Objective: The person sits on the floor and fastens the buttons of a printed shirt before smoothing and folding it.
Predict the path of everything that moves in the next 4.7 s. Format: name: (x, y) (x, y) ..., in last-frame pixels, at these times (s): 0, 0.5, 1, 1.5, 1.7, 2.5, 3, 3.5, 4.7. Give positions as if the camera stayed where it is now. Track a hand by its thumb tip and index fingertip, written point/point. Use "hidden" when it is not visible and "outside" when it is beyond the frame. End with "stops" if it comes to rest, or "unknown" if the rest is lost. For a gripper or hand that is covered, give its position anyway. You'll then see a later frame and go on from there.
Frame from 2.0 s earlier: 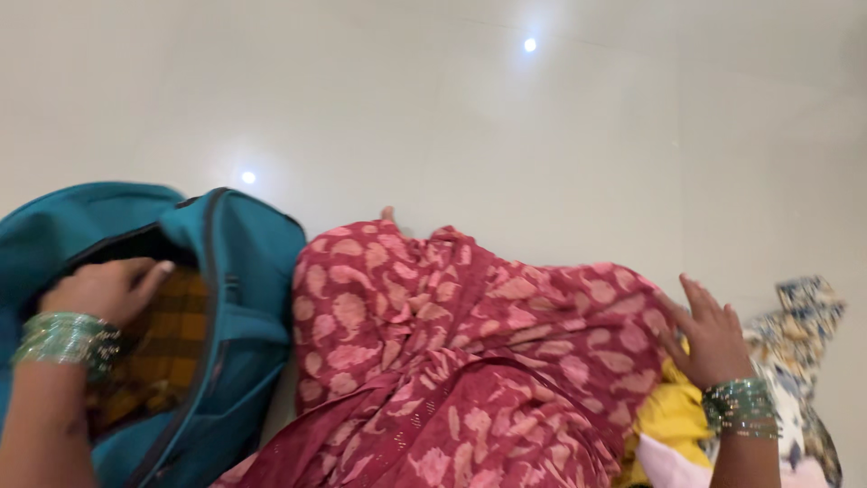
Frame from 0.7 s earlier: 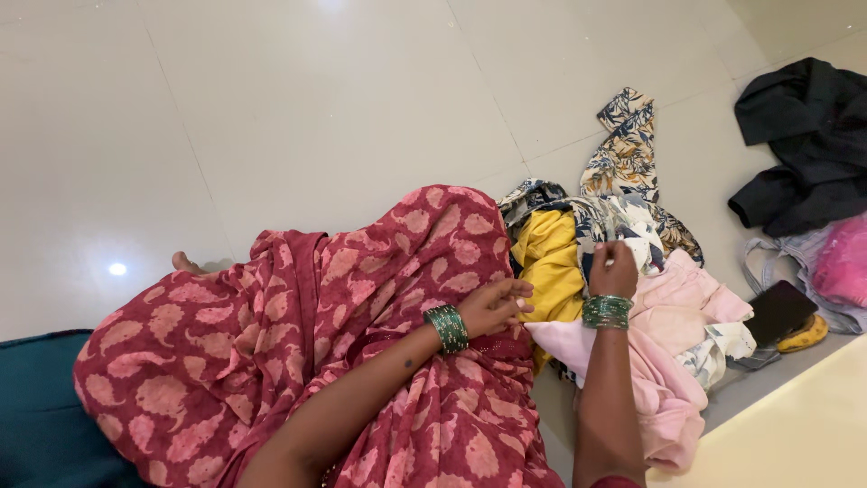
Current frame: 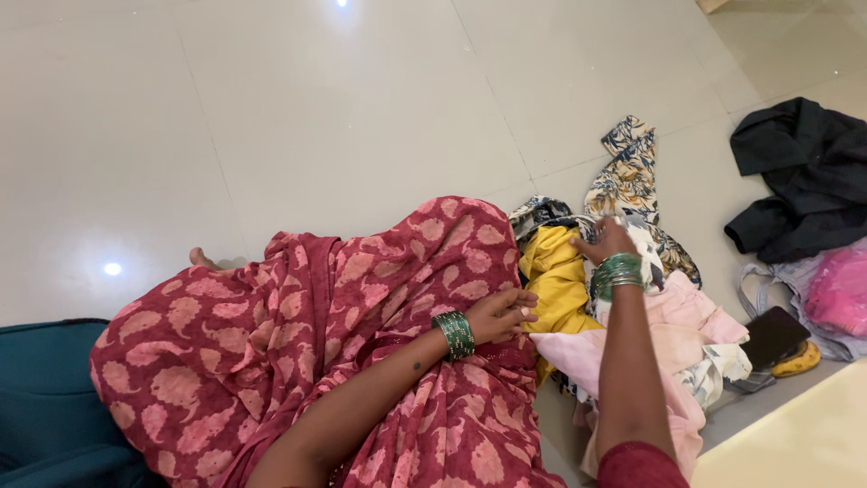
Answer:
cream and navy leaf-print shirt: (622, 201) (627, 205) (650, 213) (811, 188) (790, 144) (509, 73) (283, 74) hidden (192, 141)
yellow garment: (554, 281) (554, 281) (554, 281) (554, 281) (554, 281) (554, 281) (570, 281) (632, 303) (557, 278)
left hand: (525, 311)/(535, 300) (548, 246)/(547, 228) (584, 202)/(602, 177) (822, 93)/(807, 110) (726, 63)/(724, 3) outside outside unknown
right hand: (580, 241)/(600, 235) (672, 219)/(678, 220) (761, 234)/(751, 233) (853, 71)/(841, 80) (776, 12)/(768, 19) (538, 88)/(537, 73) (534, 212)/(549, 176) (564, 268)/(568, 237) (266, 65)/(264, 37)

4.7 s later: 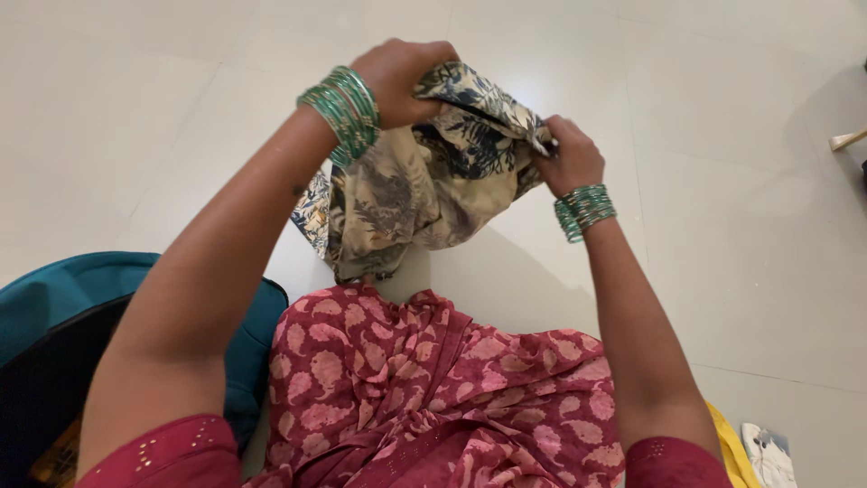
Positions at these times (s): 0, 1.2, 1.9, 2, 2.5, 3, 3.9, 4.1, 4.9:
cream and navy leaf-print shirt: (427, 169) (505, 202) (491, 241) (492, 238) (493, 243) (495, 242) (484, 241) (484, 239) (491, 246)
left hand: (447, 105)/(460, 65) (410, 153)/(411, 160) (399, 235)/(402, 232) (395, 241)/(389, 213) (409, 269)/(408, 256) (448, 280)/(448, 271) (384, 260)/(382, 256) (377, 257)/(375, 252) (378, 265)/(378, 258)
right hand: (527, 150)/(540, 132) (649, 167)/(650, 172) (611, 270)/(604, 272) (608, 278)/(601, 273) (603, 298)/(601, 299) (453, 290)/(456, 267) (554, 308)/(549, 296) (562, 308)/(561, 302) (619, 308)/(617, 306)

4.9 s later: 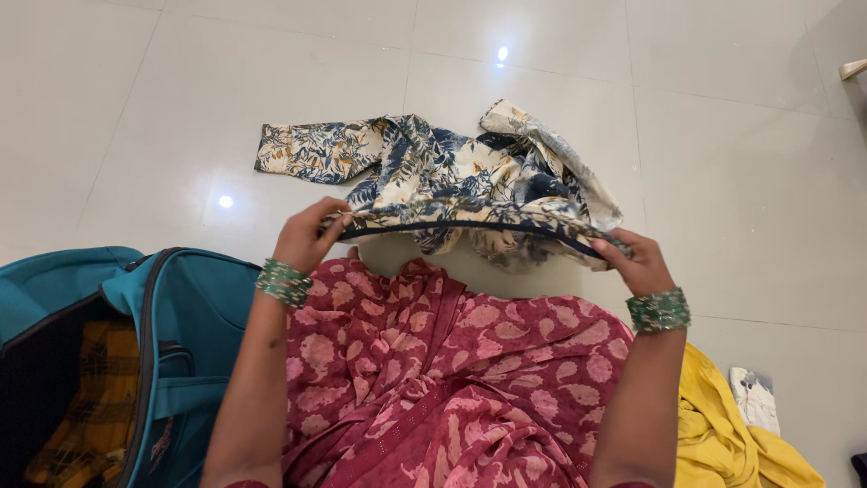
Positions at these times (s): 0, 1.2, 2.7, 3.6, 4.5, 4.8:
left hand: (347, 217)/(346, 210) (462, 253)/(459, 236) (459, 250)/(451, 245) (456, 248)/(462, 240) (454, 245)/(455, 236) (453, 247)/(454, 237)
right hand: (597, 245)/(596, 244) (476, 245)/(481, 229) (469, 256)/(469, 239) (488, 247)/(483, 235) (479, 252)/(472, 242) (470, 249)/(467, 240)

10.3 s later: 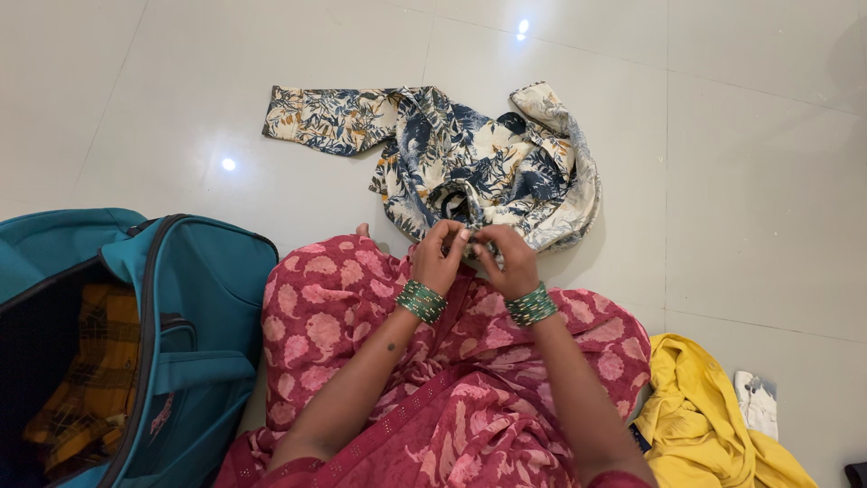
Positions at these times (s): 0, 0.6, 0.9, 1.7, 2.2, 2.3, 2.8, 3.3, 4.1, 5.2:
cream and navy leaf-print shirt: (481, 164) (491, 195) (490, 194) (476, 187) (463, 197) (465, 200) (473, 186) (473, 185) (471, 188) (466, 192)
left hand: (462, 230)/(460, 231) (416, 182)/(415, 184) (458, 177)/(458, 179) (416, 210)/(410, 209) (390, 160)/(377, 157) (424, 168)/(417, 154) (467, 227)/(470, 198) (466, 230)/(461, 224) (480, 224)/(485, 208) (462, 232)/(462, 226)
right hand: (480, 246)/(485, 234) (706, 240)/(702, 243) (616, 286)/(634, 257) (554, 172)/(556, 154) (572, 166)/(583, 157) (554, 177)/(573, 161) (500, 218)/(516, 209) (501, 205)/(515, 195) (484, 229)/(482, 226) (471, 237)/(476, 232)

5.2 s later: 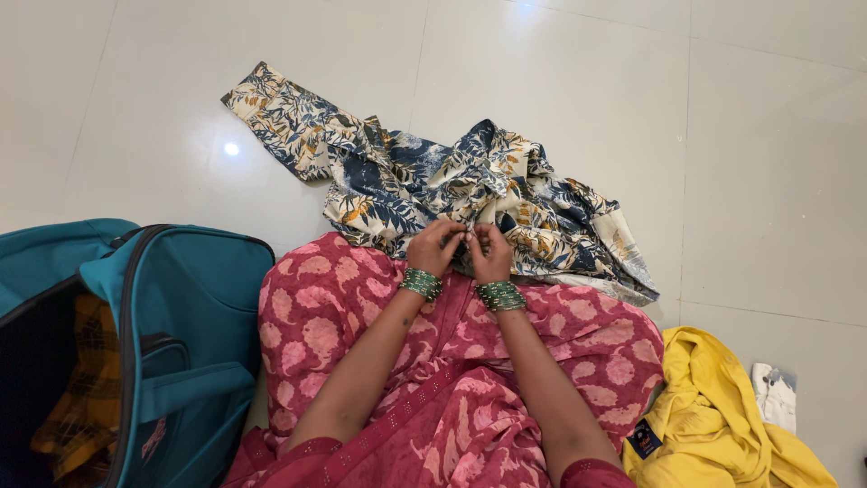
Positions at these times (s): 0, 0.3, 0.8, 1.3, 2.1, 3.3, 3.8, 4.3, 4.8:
left hand: (461, 233)/(461, 226) (459, 237)/(462, 229) (461, 238)/(461, 231) (459, 238)/(461, 231) (458, 233)/(454, 221) (461, 237)/(447, 223) (459, 238)/(448, 224) (470, 250)/(463, 235) (472, 237)/(465, 230)
right hand: (470, 235)/(475, 230) (472, 236)/(477, 231) (472, 236)/(477, 233) (472, 240)/(472, 238) (465, 241)/(469, 235) (469, 239)/(468, 233) (472, 238)/(473, 233) (496, 235)/(492, 236) (486, 196)/(487, 187)

